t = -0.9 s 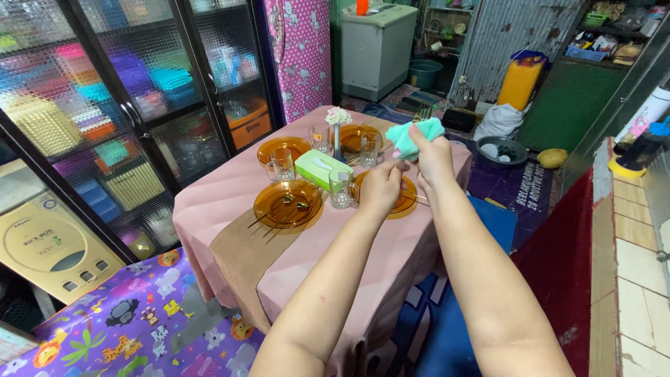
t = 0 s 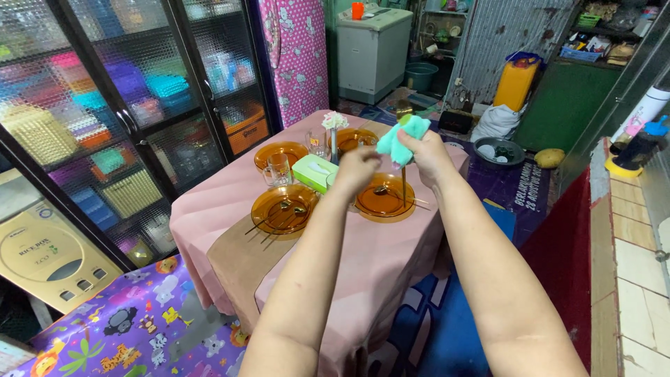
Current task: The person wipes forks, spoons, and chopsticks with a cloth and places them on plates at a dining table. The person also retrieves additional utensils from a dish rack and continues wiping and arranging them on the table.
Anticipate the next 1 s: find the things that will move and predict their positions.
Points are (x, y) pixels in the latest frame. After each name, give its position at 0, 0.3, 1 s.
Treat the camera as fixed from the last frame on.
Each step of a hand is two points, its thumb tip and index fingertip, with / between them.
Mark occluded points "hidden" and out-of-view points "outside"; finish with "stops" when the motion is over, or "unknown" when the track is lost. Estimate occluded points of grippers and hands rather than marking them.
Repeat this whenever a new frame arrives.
mint green cloth: (402, 138) (388, 156) (394, 167)
gold fork: (404, 168) (386, 161) (365, 148)
left hand: (381, 163)/(384, 158) (380, 137)/(374, 141) (357, 136)/(353, 141)
right hand: (391, 129)/(395, 134) (376, 153)/(374, 151) (386, 165)/(382, 167)

